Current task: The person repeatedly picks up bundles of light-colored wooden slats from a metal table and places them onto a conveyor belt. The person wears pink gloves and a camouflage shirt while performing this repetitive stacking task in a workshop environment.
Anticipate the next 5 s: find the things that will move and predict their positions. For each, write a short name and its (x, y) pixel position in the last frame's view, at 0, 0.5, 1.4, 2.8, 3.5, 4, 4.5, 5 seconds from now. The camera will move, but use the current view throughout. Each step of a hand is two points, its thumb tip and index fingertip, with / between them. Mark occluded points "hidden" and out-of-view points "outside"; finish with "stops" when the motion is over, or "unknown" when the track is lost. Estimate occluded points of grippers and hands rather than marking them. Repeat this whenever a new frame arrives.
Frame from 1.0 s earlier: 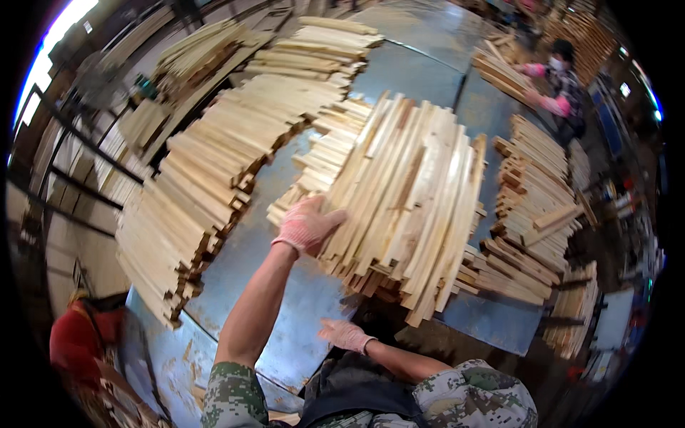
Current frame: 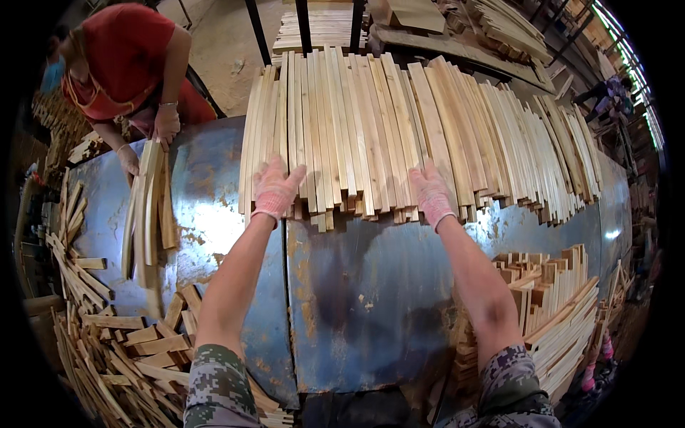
bundle of light wooden slats: (348, 139) (352, 169) (376, 362) outside hidden outside outside hidden
left hand: (302, 175)/(269, 157) (315, 236)/(287, 213) (296, 362)/(287, 344) outside unknown
right hand: (409, 173)/(423, 163) (412, 228)/(429, 218) (398, 349)/(391, 342) outside outside outside outside unknown

